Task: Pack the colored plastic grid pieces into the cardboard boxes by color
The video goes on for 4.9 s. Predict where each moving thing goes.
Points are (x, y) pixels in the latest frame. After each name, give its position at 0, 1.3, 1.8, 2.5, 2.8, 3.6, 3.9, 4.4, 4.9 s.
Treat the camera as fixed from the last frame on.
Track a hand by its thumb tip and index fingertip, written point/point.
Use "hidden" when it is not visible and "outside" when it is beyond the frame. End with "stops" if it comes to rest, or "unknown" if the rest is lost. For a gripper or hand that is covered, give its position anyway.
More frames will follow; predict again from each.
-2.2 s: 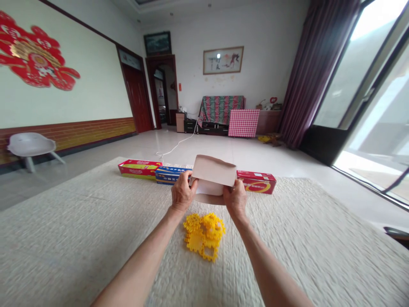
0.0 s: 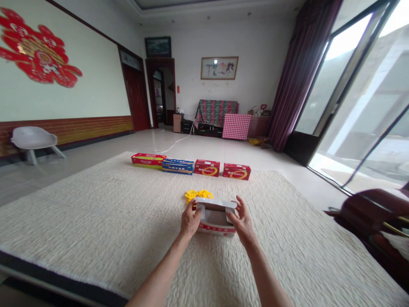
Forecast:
white and red cardboard box: (215, 217) (214, 218) (214, 219) (218, 216) (233, 210) (273, 196) stops
red cardboard box with yellow swirl: (236, 171) (236, 171) (236, 171) (236, 171) (236, 171) (236, 171) (236, 171) (237, 171) (233, 182)
left hand: (199, 207)/(199, 200) (199, 211)/(199, 204) (198, 213)/(199, 206) (199, 206)/(201, 201) (217, 199)/(217, 194) (221, 200)/(226, 198) (219, 200)/(225, 198) (224, 204)/(229, 205) (223, 204)/(226, 204)
right hand: (229, 212)/(235, 197) (231, 217)/(228, 218) (231, 220)/(227, 216) (230, 229)/(230, 213) (247, 219)/(246, 207) (273, 194)/(282, 188) (244, 180)/(244, 170) (237, 173)/(237, 165) (234, 182)/(237, 175)

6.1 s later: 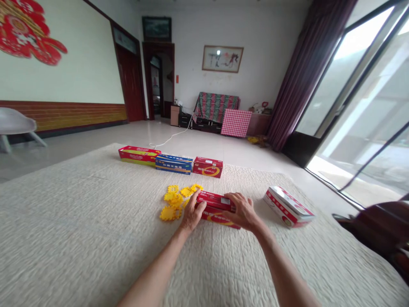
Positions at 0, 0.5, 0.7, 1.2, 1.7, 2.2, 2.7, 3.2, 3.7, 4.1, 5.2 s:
red cardboard box with yellow swirl: (217, 210) (221, 210) (221, 211) (222, 211) (223, 214) (224, 214) (223, 215) (226, 216) (230, 219) stops
left hand: (204, 201)/(202, 190) (205, 206)/(202, 188) (204, 207)/(202, 188) (206, 207)/(203, 187) (207, 206)/(206, 188) (208, 201)/(206, 188) (207, 203)/(205, 189) (209, 207)/(208, 190) (209, 202)/(210, 191) (203, 200)/(202, 189) (202, 198)/(205, 202)
right hand: (227, 211)/(225, 197) (240, 216)/(240, 199) (240, 215)/(240, 198) (240, 213)/(241, 198) (241, 214)/(240, 202) unknown

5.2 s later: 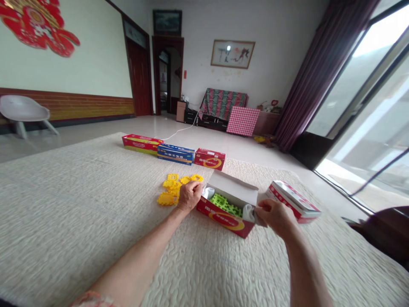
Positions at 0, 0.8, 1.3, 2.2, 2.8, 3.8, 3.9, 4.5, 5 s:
red cardboard box with yellow swirl: (228, 207) (222, 210) (221, 214) (198, 172) (196, 168) (197, 169) (199, 170) (227, 205) (228, 212)
bunch of green plastic grid pieces: (226, 205) (221, 207) (218, 209) (187, 172) (186, 183) (169, 214) stops
left hand: (201, 185)/(204, 190) (200, 195)/(207, 185) (197, 196)/(207, 191) (175, 170)/(180, 159) (171, 171)/(173, 160) (173, 169)/(177, 159) (174, 170)/(179, 159) (199, 201)/(203, 186) (198, 197)/(197, 188)
right hand: (258, 208)/(258, 208) (247, 210)/(244, 198) (247, 215)/(242, 204) (214, 185)/(218, 174) (212, 186)/(215, 174) (214, 184)/(218, 172) (216, 185)/(220, 173) (257, 214)/(255, 198) (261, 213)/(266, 206)

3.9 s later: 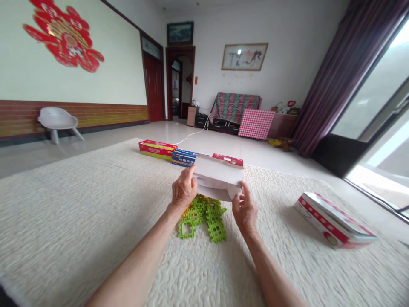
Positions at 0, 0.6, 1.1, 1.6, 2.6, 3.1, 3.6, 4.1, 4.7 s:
red cardboard box with yellow swirl: (217, 179) (255, 226) (259, 236) (249, 236) (271, 252) (274, 246) (261, 241) (260, 247) (259, 242)
left hand: (191, 178)/(196, 166) (221, 215)/(224, 198) (220, 211)/(217, 200) (218, 211)/(207, 198) (231, 222)/(233, 212) (239, 220)/(239, 208) (227, 214)/(231, 202) (227, 209)/(233, 204) (222, 205)/(228, 200)
right hand: (237, 196)/(240, 183) (292, 237)/(287, 215) (299, 237)/(302, 226) (286, 240)/(282, 227) (308, 256)/(299, 236) (304, 245)/(300, 230) (292, 237)/(289, 226) (294, 238)/(286, 227) (288, 241)/(287, 232)

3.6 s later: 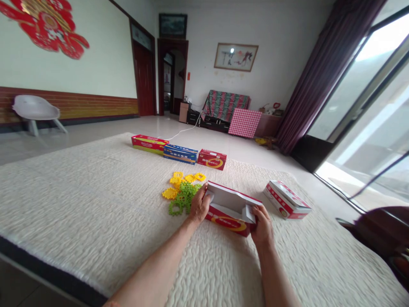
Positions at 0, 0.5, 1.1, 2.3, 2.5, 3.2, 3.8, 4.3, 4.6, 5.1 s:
red cardboard box with yellow swirl: (231, 211) (229, 214) (229, 211) (226, 210) (227, 210) (228, 211) (245, 173) (247, 172) stops
left hand: (208, 194)/(212, 186) (209, 191)/(214, 187) (205, 188)/(210, 184) (204, 192)/(211, 186) (204, 193)/(210, 186) (204, 193)/(210, 186) (206, 165)/(208, 162) (193, 167)/(197, 164) stops
right hand: (253, 208)/(253, 201) (253, 208)/(251, 202) (250, 211)/(250, 206) (248, 212)/(247, 209) (248, 213)/(246, 210) (240, 220)/(239, 208) (246, 176)/(242, 164) (245, 171)/(242, 160) (220, 165)/(218, 153) (217, 165)/(219, 153)

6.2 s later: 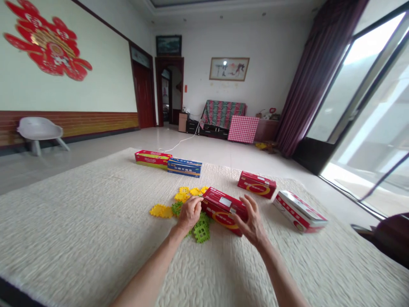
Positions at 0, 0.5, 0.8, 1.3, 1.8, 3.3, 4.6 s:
red cardboard box with yellow swirl: (224, 211) (227, 211) (228, 211) (227, 211) (225, 207) (237, 195) (254, 240)
left hand: (198, 202)/(205, 200) (201, 205)/(206, 198) (202, 205)/(207, 198) (202, 205)/(207, 198) (200, 204)/(204, 197) (212, 191)/(218, 187) (220, 235)/(229, 230)
right hand: (236, 215)/(239, 200) (245, 213)/(249, 205) (245, 213)/(249, 205) (244, 213)/(249, 204) (246, 214)/(248, 204) (255, 193)/(257, 189) (287, 238)/(286, 228)

